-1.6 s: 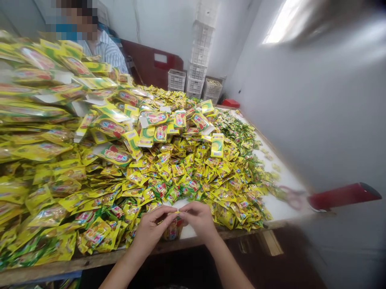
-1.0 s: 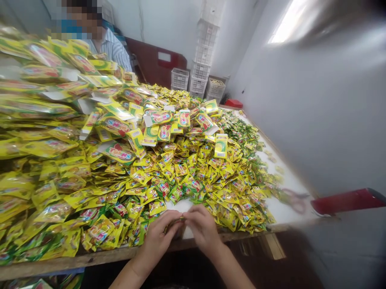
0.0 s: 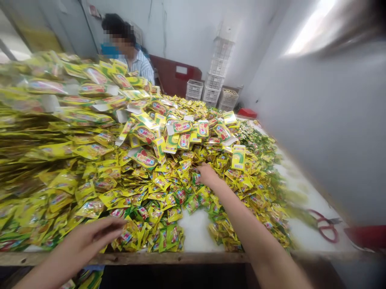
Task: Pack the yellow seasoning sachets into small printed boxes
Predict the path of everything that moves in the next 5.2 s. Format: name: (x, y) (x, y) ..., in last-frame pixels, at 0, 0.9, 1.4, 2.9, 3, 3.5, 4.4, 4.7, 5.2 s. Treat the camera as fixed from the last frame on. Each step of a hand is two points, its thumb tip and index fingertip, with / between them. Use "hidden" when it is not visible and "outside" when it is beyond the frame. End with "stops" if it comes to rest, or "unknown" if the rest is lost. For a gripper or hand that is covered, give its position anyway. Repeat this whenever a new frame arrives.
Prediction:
small printed yellow-green box: (160, 150) (192, 228) (195, 229) (196, 232) (198, 228) (200, 235) (198, 235) (201, 236) hidden
bunch of yellow-green sachets: (197, 177) (221, 207) (204, 209) hidden hidden hidden hidden hidden hidden
left hand: (124, 233)/(126, 226) (182, 213)/(187, 200) (200, 218)/(194, 205) (200, 230)/(200, 220) (201, 228)/(203, 220) (198, 224)/(204, 222) (198, 225)/(203, 220) (199, 237)/(205, 231) unknown
right hand: (196, 181)/(196, 174) (224, 205)/(226, 211) (203, 211)/(208, 212) (204, 228)/(202, 220) (215, 218)/(213, 210) (212, 227)/(209, 227) (206, 228)/(205, 222) (209, 235)/(207, 232) (204, 202)/(199, 191)

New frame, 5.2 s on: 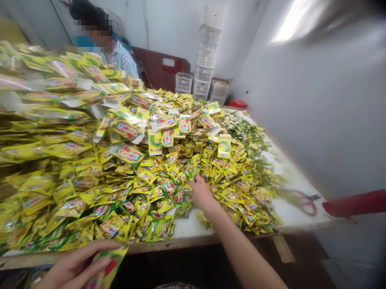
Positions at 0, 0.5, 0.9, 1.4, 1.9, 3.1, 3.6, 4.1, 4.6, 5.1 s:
small printed yellow-green box: (155, 142) (155, 142) (155, 142) (155, 142) (155, 142) (174, 198) (183, 215) (197, 218) stops
bunch of yellow-green sachets: hidden (190, 196) (188, 211) (186, 209) (191, 204) (190, 216) (209, 206) (210, 202) (204, 208) (197, 208)
right hand: (191, 192)/(186, 182) (186, 194)/(186, 197) (189, 212)/(190, 206) (188, 209)/(188, 206) (186, 207)/(187, 204) (187, 219)/(185, 210) (204, 206)/(202, 203) (210, 205)/(207, 199) (207, 212)/(202, 211) (203, 212)/(202, 214)

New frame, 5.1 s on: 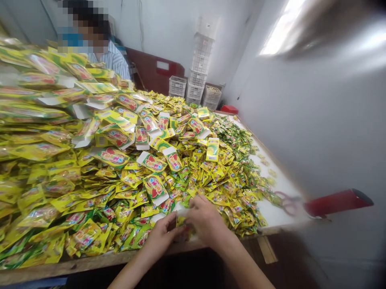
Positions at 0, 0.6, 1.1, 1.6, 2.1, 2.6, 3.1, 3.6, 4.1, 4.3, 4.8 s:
small printed yellow-green box: (182, 227) (181, 231) (176, 227) (179, 228) (97, 284) hidden hidden hidden hidden hidden hidden
small printed yellow-green box: (155, 189) (155, 189) (155, 189) (155, 189) (155, 189) (155, 189) (155, 189) (155, 193) (158, 192) (160, 199) (178, 207)
bunch of yellow-green sachets: hidden hidden hidden hidden hidden hidden (185, 198) (170, 221) (165, 233) (169, 235) (192, 203)
left hand: (187, 228)/(188, 221) (179, 225)/(186, 218) (177, 217)/(179, 209) (175, 230)/(183, 222) (119, 261)/(120, 254) unknown
right hand: (189, 218)/(188, 220) (189, 222)/(186, 223) (183, 217)/(182, 214) (188, 226)/(183, 224) (176, 194)/(182, 186) (175, 194)/(181, 188) (183, 204)/(185, 198) (170, 227)/(173, 218) (169, 236)/(169, 224) (176, 237)/(173, 225) (193, 203)/(195, 202)

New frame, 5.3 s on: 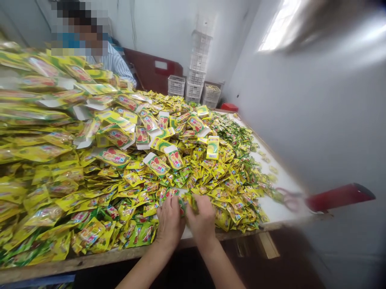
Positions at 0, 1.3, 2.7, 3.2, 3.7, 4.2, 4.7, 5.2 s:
small printed yellow-green box: (179, 203) (174, 226) (167, 220) hidden hidden hidden hidden hidden
small printed yellow-green box: (157, 165) (157, 165) (157, 165) (157, 165) (157, 165) (160, 175) (172, 221) (172, 225)
bunch of yellow-green sachets: hidden hidden hidden (177, 195) (168, 197) (187, 192) (183, 198) (175, 210)
left hand: (178, 210)/(180, 200) (169, 219)/(177, 212) (165, 215)/(166, 204) unknown
right hand: (192, 203)/(191, 196) (182, 217)/(180, 215) (222, 225)/(213, 208) (179, 196)/(176, 190) (166, 199)/(169, 187) (183, 194)/(186, 188) (181, 201)/(181, 196) (183, 217)/(177, 215)

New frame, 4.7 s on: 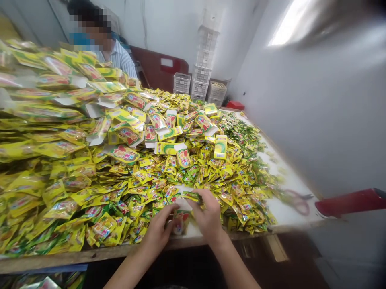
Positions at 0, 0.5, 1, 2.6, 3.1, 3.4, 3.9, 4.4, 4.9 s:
small printed yellow-green box: (183, 157) (183, 157) (183, 157) (183, 157) (183, 157) (183, 157) (187, 156) (181, 218) (179, 224)
bunch of yellow-green sachets: (192, 197) (184, 208) hidden hidden hidden hidden hidden hidden hidden
bunch of yellow-green sachets: hidden hidden hidden hidden (175, 194) (171, 189) (186, 205) (187, 203) (180, 211)
left hand: (176, 217)/(180, 207) (184, 221)/(180, 208) (180, 219)/(185, 214) (177, 224)/(182, 213) unknown
right hand: (191, 200)/(190, 195) (192, 216)/(186, 214) (195, 215)/(192, 211) (191, 208)/(188, 210) (173, 196)/(179, 193) (168, 192)/(173, 186) (190, 207)/(191, 205) (193, 199)/(190, 194) (190, 216)/(182, 211)

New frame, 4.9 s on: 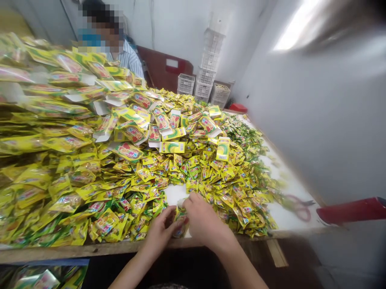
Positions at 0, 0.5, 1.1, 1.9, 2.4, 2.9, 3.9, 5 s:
bunch of yellow-green sachets: hidden hidden hidden hidden hidden hidden (182, 201) (192, 226)
left hand: (183, 220)/(182, 215) (184, 220)/(186, 211) (178, 219)/(183, 211) (176, 225)/(182, 216) unknown
right hand: (191, 216)/(184, 211) (187, 212)/(182, 211) (185, 216)/(184, 215) (186, 223)/(183, 218) (196, 190)/(190, 185) (192, 195)/(188, 188) (185, 201)/(191, 196) (201, 240)/(193, 230)

